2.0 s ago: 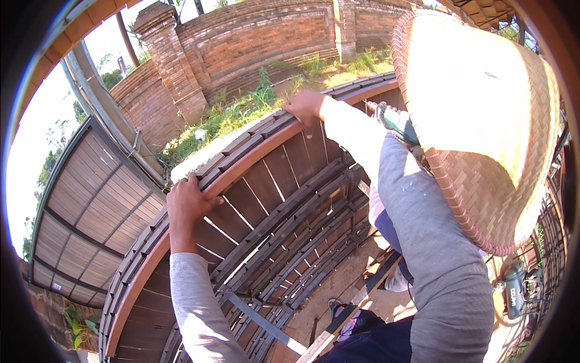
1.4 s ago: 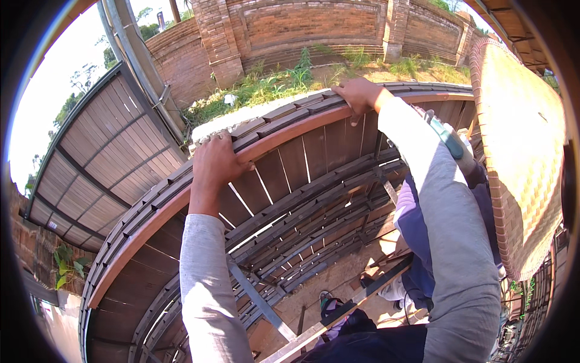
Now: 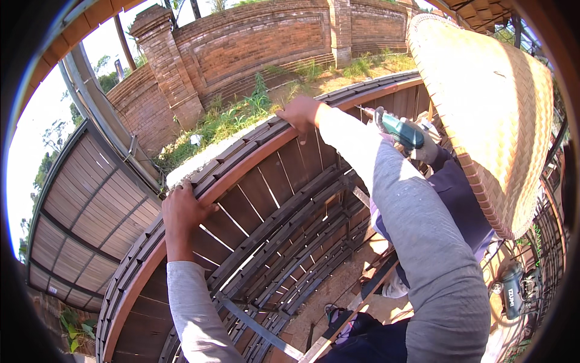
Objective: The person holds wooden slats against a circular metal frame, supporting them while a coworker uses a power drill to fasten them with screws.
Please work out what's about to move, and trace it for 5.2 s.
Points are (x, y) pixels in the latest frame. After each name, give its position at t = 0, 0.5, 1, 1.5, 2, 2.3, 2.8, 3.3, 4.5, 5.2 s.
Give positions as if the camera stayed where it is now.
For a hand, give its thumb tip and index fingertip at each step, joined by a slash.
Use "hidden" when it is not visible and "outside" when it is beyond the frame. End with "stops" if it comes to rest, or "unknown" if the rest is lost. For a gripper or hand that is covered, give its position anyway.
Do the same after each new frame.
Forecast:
long reddish-brown wooden slat: (276, 142) (278, 142) (277, 143) (276, 143) (276, 143) (276, 143) (274, 143) (278, 142) (269, 143) (261, 140)
left hand: (215, 209)/(188, 190) (213, 209)/(187, 188) (213, 209)/(187, 191) (213, 208)/(187, 190) (213, 210)/(186, 189) (212, 210)/(186, 188) (212, 209)/(186, 190) (213, 208)/(188, 193) (210, 203)/(184, 185) (205, 205)/(178, 181)

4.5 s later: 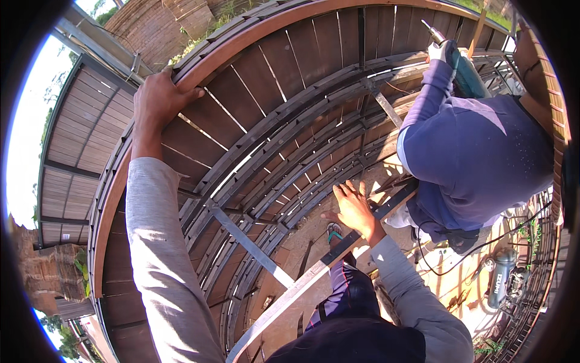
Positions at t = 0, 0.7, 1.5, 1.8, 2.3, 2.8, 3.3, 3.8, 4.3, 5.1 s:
long reddish-brown wooden slat: (276, 23) (267, 21) outside outside (304, 4) (324, 11) (302, 21) (278, 25) (196, 81) (185, 91)
left hand: (199, 93)/(170, 76) (191, 94)/(162, 73) (180, 96)/(162, 73) (180, 96)/(163, 76) (182, 98)/(160, 72) (195, 102)/(168, 74) (198, 102)/(171, 76) (225, 94)/(189, 69) (129, 234)/(96, 209) (111, 230)/(98, 220)
right hand: (319, 214)/(332, 184) (334, 218)/(344, 201) (328, 217)/(337, 203) (329, 216)/(337, 201) (328, 217)/(337, 204) (332, 220)/(339, 210) (191, 90)/(179, 63) (232, 78)/(194, 52) (240, 74)/(197, 51) (236, 62)/(197, 44)

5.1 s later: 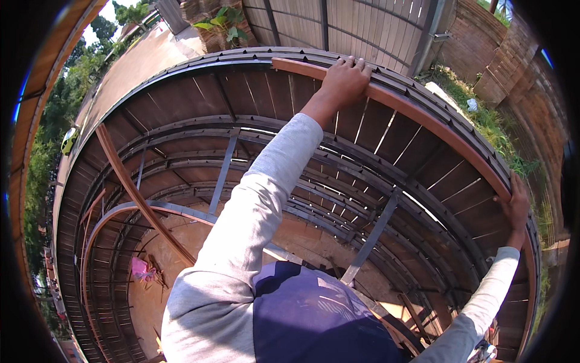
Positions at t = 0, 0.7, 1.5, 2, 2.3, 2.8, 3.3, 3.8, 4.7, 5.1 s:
left hand: (359, 83)/(366, 65) (363, 96)/(373, 67) (323, 80)/(326, 55) (376, 110)/(390, 57) (401, 126)/(407, 82) (400, 116)/(413, 88) (387, 103)/(408, 74) stops
right hand: (500, 200)/(514, 169) (500, 199)/(515, 168) (501, 201)/(515, 170) (502, 204)/(516, 172) (501, 205)/(516, 173) (500, 209)/(517, 177) (490, 192)/(511, 169) stops

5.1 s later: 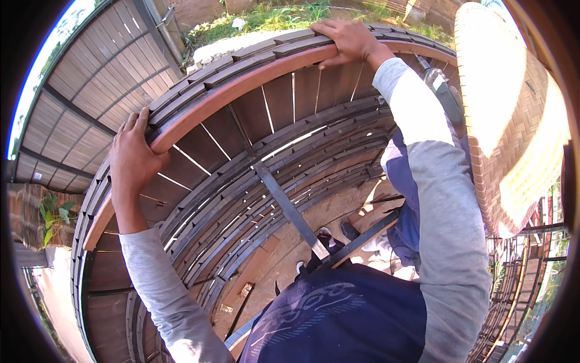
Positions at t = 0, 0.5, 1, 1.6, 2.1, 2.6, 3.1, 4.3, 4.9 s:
long reddish-brown wooden slat: (315, 55) (315, 54) (326, 53) (328, 52) (312, 35) (304, 39) (285, 55) (254, 92) (291, 66)
left hand: (156, 152)/(143, 107) (158, 152)/(142, 107) (160, 153)/(144, 107) (170, 147)/(145, 105) (148, 150)/(133, 106) (108, 186)/(73, 172) (93, 221)/(75, 219) (99, 219)/(80, 222) (106, 218)/(87, 214)
right hand: (319, 64)/(311, 25) (320, 64)/(309, 25) (280, 96)/(269, 32) (170, 152)/(149, 102) (248, 311)/(234, 285) (266, 315)/(245, 287) (270, 317)/(252, 291) (267, 315)/(250, 292) (171, 133)/(180, 75)

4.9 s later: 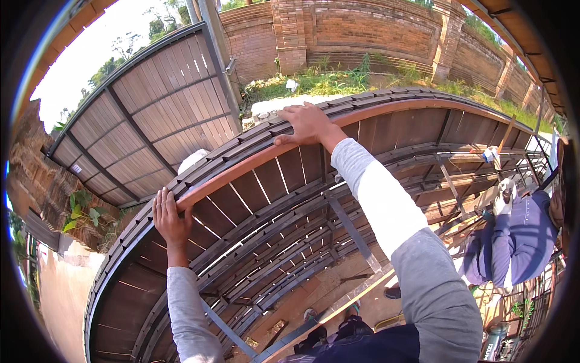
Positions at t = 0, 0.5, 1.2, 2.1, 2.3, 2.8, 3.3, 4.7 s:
long reddish-brown wooden slat: (362, 114) (347, 120) (358, 115) (364, 113) (362, 112) (360, 113) (354, 116) (354, 119)
left hand: (186, 202)/(170, 190) (201, 207)/(172, 189) (277, 161)/(247, 122) (261, 158)/(241, 129) (261, 157)/(242, 127) (270, 158)/(241, 131) (291, 151)/(253, 142) (288, 139)/(253, 123)
right hand: (276, 146)/(282, 110) (305, 149)/(302, 107) (305, 144)/(304, 102) (286, 147)/(301, 114) (288, 146)/(302, 113) (288, 145)/(300, 111) (291, 138)/(299, 104) (290, 131)/(303, 99)

